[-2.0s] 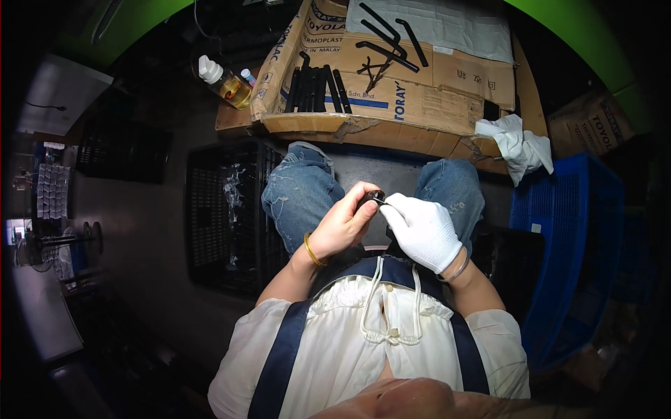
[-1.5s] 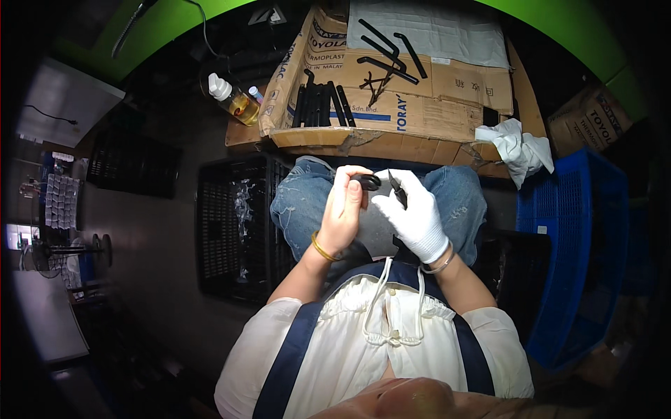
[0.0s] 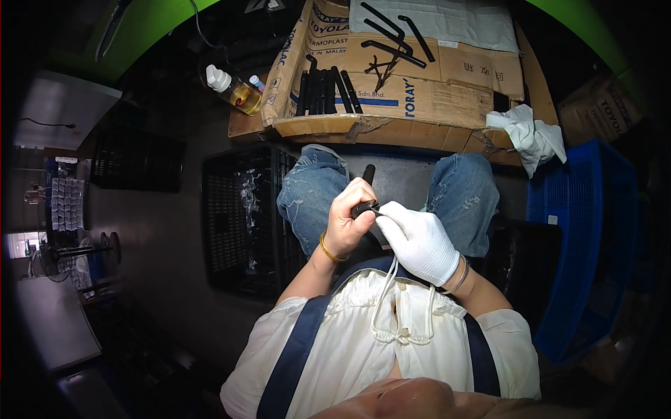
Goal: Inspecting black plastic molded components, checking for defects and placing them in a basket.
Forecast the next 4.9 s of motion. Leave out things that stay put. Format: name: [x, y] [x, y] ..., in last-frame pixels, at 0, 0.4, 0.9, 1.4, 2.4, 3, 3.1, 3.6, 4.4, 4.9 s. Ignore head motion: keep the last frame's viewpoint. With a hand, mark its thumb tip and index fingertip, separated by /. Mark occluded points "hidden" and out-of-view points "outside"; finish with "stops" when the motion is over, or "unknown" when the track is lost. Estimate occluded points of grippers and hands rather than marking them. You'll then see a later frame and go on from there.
black bent plastic handle: [365, 191] [361, 192] [356, 209] [367, 204] [278, 206] hidden hidden hidden hidden hidden
black bent plastic handle: [330, 92] [330, 92] [330, 92] [330, 92] [330, 92] [330, 92] [333, 89] [333, 59] [393, 128] [400, 130]
small black trimming knife: [381, 215] [414, 183] [405, 193] hidden hidden [486, 184] [485, 183] [480, 179] [394, 189] [395, 189]
left hand: [377, 216]/[368, 210] [360, 233]/[363, 222] [298, 165]/[324, 186] [328, 149]/[353, 157] [281, 207]/[275, 212] [339, 106]/[332, 105] [340, 115]/[336, 114] [324, 74]/[337, 80] [383, 183]/[386, 163] [386, 186]/[386, 165]
right hand: [385, 221]/[384, 220] [410, 190]/[407, 191] [386, 197]/[387, 199] [385, 258]/[397, 253] [421, 211]/[420, 214] [487, 184]/[478, 182] [488, 184]/[478, 184] [478, 179]/[466, 180] [394, 196]/[397, 200] [397, 198]/[396, 197]

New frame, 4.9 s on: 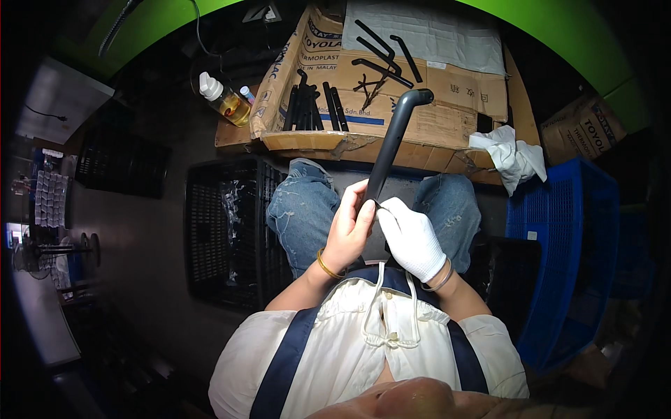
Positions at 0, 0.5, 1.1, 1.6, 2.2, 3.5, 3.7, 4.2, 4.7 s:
black bent plastic handle: [388, 152] [389, 157] [388, 153] [376, 161] [374, 167] [398, 182] [402, 183] [390, 179] [374, 169]
small black trimming knife: [381, 207] [381, 211] [380, 211] [388, 205] [404, 202] [376, 234] [377, 234] [405, 194] [377, 224]
left hand: [372, 204]/[372, 184] [373, 209]/[369, 188] [374, 208]/[370, 189] [366, 200]/[374, 199] [357, 192]/[385, 198] [365, 197]/[390, 214] [368, 198]/[392, 215] [365, 197]/[392, 200] [354, 194]/[380, 189]
right hand: [382, 216]/[381, 214] [381, 219]/[379, 219] [382, 224]/[381, 221] [385, 212]/[388, 207] [407, 212]/[399, 203] [380, 236]/[388, 234] [385, 236]/[391, 233] [408, 204]/[405, 205] [381, 230]/[385, 229]

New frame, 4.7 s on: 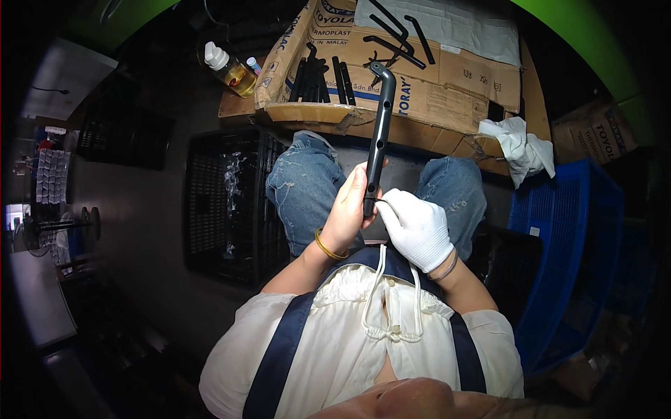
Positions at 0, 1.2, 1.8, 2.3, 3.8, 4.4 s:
black bent plastic handle: [380, 141] [379, 213] [409, 194] [397, 165] [397, 152] [399, 158]
small black trimming knife: [380, 200] [411, 176] [464, 135] [474, 119] [371, 214] [373, 215]
left hand: [358, 168]/[384, 165] [368, 237]/[380, 203] [376, 237]/[391, 211] [372, 224]/[382, 186] [366, 224]/[376, 173] [367, 227]/[380, 181]
right hand: [383, 206]/[387, 206] [395, 183]/[396, 182] [443, 139]/[442, 143] [461, 131]/[452, 139] [382, 219]/[387, 216] [385, 227]/[383, 216]

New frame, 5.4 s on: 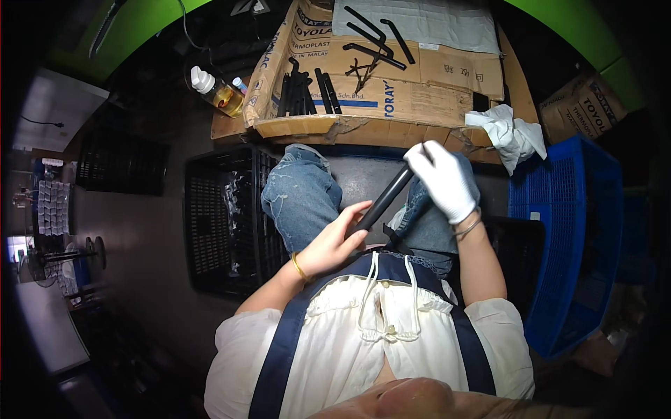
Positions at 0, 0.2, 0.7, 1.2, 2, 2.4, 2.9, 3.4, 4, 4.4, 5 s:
black bent plastic handle: [386, 199] [369, 203] [366, 203] [367, 205] [388, 172] [386, 198] [378, 189] [366, 190] stops
small black trimming knife: [428, 155] [385, 183] [385, 206] [384, 209] [416, 178] [405, 192] [401, 191] [383, 212] [377, 220] [381, 215] [375, 221]
left hand: [364, 234]/[369, 206] [369, 204]/[378, 193] [370, 207]/[376, 197] [372, 209]/[372, 200] [384, 183]/[392, 158] [378, 191]/[399, 184] [378, 197]/[381, 195] [371, 213]/[375, 208] [373, 216]/[370, 212] [366, 218]/[365, 214] [372, 222]/[367, 213]
right hand: [412, 159]/[415, 159] [383, 197]/[378, 198] [386, 210]/[386, 205] [388, 214]/[390, 213] [400, 181]/[407, 167] [391, 196]/[388, 191] [387, 190]/[393, 193] [390, 221]/[387, 223] [388, 221]/[387, 221] [390, 220]/[386, 227] [382, 226]/[382, 226]

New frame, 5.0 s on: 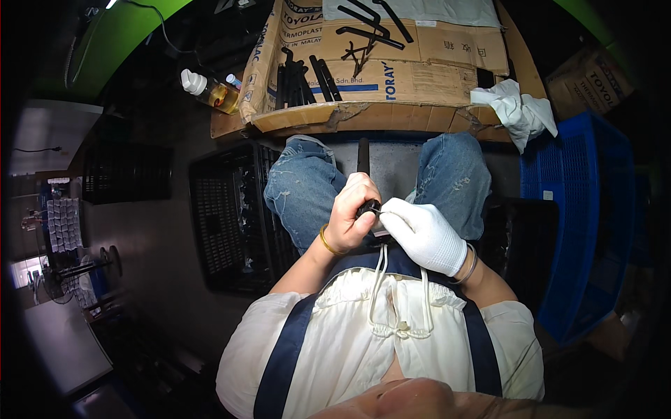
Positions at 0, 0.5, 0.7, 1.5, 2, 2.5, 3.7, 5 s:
black bent plastic handle: [364, 181] [365, 183] [361, 182] [350, 204] [364, 195] [232, 231] hidden hidden
black bent plastic handle: [321, 79] [321, 79] [321, 79] hidden hidden hidden [311, 71] [296, 75]
small black trimming knife: [381, 214] [382, 214] [381, 210] hidden hidden hidden hidden outside
left hand: [377, 216]/[373, 206] [379, 215]/[376, 206] [377, 215]/[373, 207] [293, 152]/[320, 155] [324, 147]/[357, 151] [236, 225]/[240, 228] [330, 89]/[323, 93] [324, 86]/[328, 93]
right hand: [388, 219]/[388, 219] [387, 217]/[389, 219] [388, 211]/[389, 214] [377, 211]/[382, 202] [379, 239]/[390, 234] [373, 200]/[373, 204] [482, 155]/[470, 154] unknown

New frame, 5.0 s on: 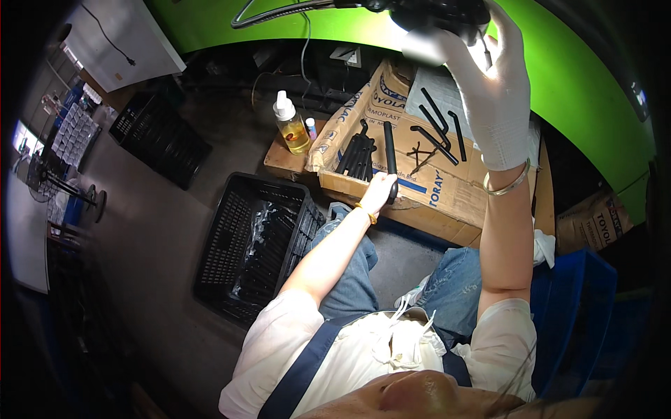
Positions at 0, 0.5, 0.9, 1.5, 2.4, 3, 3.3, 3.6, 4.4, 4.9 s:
black bent plastic handle: [391, 159] [432, 212] [413, 217] [392, 209] [432, 232] [434, 240] [433, 238] [434, 243] [433, 218] [430, 224]
small black trimming knife: [486, 52] [491, 196] [472, 242] [423, 262] [401, 266] [399, 271] [397, 269] [395, 273] [419, 256] [435, 237]
black gooseneck work lamp: [440, 17] [369, 25] hidden hidden hidden hidden hidden hidden hidden hidden
left hand: [394, 175]/[394, 181] [392, 213]/[406, 225] [348, 199]/[367, 198] [384, 237]/[392, 228] [388, 243]/[408, 242] [390, 246]/[409, 251] [385, 241]/[409, 250] [388, 243]/[409, 252] [394, 245]/[411, 238] [408, 264]/[414, 259]
right hand: [443, 45]/[486, 4] [478, 185]/[480, 176] [462, 231]/[455, 228] [423, 271]/[417, 269] [406, 271]/[406, 273] [406, 276]/[407, 277] [405, 276]/[407, 275] [405, 278]/[407, 276] [399, 258]/[409, 255] [427, 236]/[412, 239]

